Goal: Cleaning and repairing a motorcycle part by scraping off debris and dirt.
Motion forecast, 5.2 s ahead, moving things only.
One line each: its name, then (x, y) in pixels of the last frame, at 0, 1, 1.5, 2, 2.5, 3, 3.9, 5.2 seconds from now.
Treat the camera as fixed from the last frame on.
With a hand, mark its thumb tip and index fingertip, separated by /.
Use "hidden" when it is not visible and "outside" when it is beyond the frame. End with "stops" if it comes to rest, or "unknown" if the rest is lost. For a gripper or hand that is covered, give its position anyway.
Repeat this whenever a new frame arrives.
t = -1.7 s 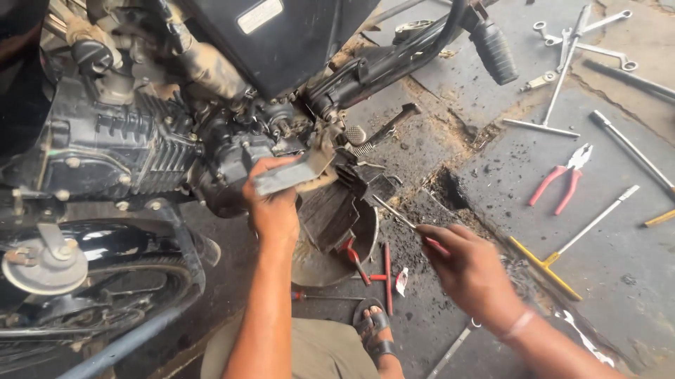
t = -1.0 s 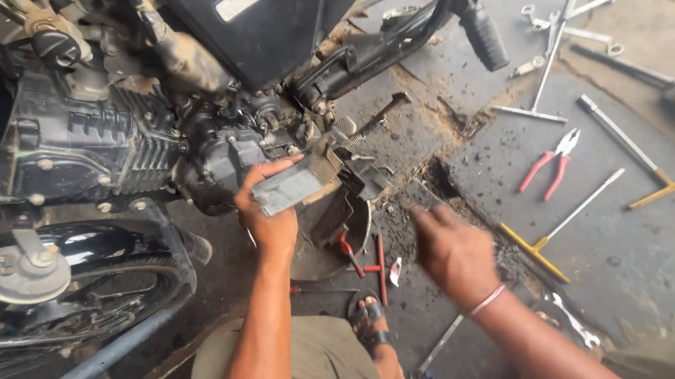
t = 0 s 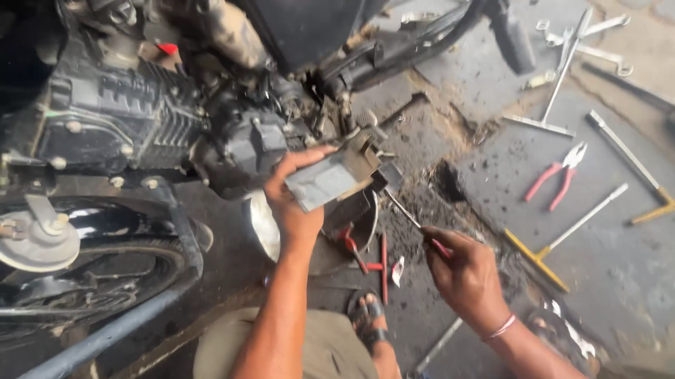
dirty black sprocket cover: (341, 177) (340, 172) (339, 172) (341, 176) (332, 166) (337, 171) (329, 177) (452, 186)
red-handled screwdriver: (420, 226) (424, 218) (421, 218) (424, 203) (413, 196) (436, 194) (453, 205) (540, 188)
left hand: (326, 164)/(318, 155) (304, 157)/(305, 153) (304, 156)/(307, 154) (306, 156)/(308, 153) (304, 155)/(304, 151) (306, 157)/(308, 152) (306, 165)/(288, 147) (415, 214)/(406, 198)
right hand: (434, 236)/(430, 217) (433, 234)/(429, 217) (426, 237)/(420, 219) (432, 229)/(429, 208) (432, 224)/(427, 203) (448, 217)/(442, 198) (459, 227)/(457, 211) (518, 178)/(517, 180)

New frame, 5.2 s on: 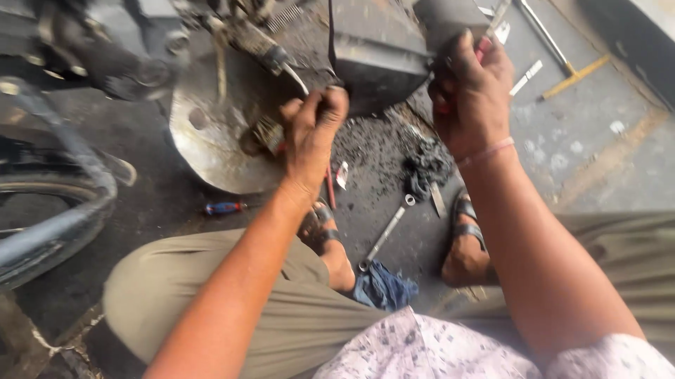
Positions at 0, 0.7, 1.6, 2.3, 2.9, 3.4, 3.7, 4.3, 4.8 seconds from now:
dirty black sprocket cover: (388, 58) hidden (360, 66) (350, 79) (345, 81) (356, 86) (354, 85) (365, 92) (365, 98)
red-handled screwdriver: (487, 37) hidden (425, 246) stops
flat metal scraper blade: (438, 200) (438, 200) (502, 18) (427, 158) (401, 145) (395, 145) (391, 145) (403, 145) (414, 145)
right hand: (463, 33)/(462, 39) (428, 195)/(433, 185) (502, 51)/(502, 45) (418, 177)/(424, 134) (414, 170)/(406, 152) (407, 153)/(414, 157) (403, 149)/(407, 144) (408, 146)/(416, 152) (409, 130)/(410, 125)

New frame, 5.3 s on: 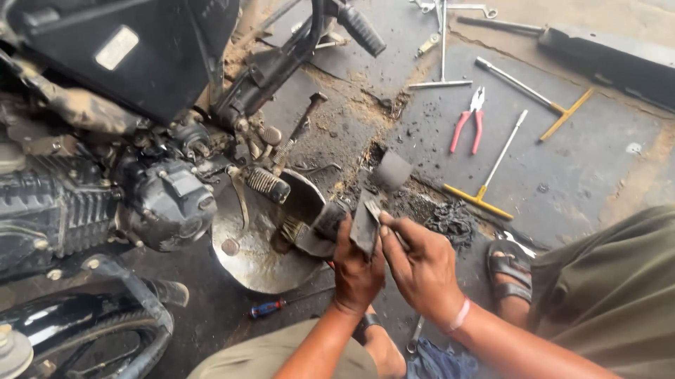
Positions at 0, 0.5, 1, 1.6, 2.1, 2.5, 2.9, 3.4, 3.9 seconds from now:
dirty black sprocket cover: (356, 214) (358, 209) (356, 206) (370, 210) (374, 217) (336, 212) (236, 199) stops
flat metal scraper blade: (384, 221) (385, 198) (385, 193) (374, 244) (381, 221) (397, 207) (360, 204) (280, 191) (278, 185)
left hand: (377, 234)/(368, 216) (377, 234)/(366, 217) (378, 232)/(359, 215) (377, 239)/(379, 231) (380, 253)/(382, 242) (337, 244)/(327, 219) (251, 203)/(243, 199) (255, 204)/(245, 197) (255, 203)/(251, 198)
right hand: (383, 226)/(386, 220) (389, 220)/(390, 213) (394, 219)/(401, 224) (380, 253)/(375, 233) (383, 248)/(386, 243) (406, 216)/(400, 204) (374, 220)/(369, 202) (291, 210)/(288, 193) (290, 204)/(282, 184)

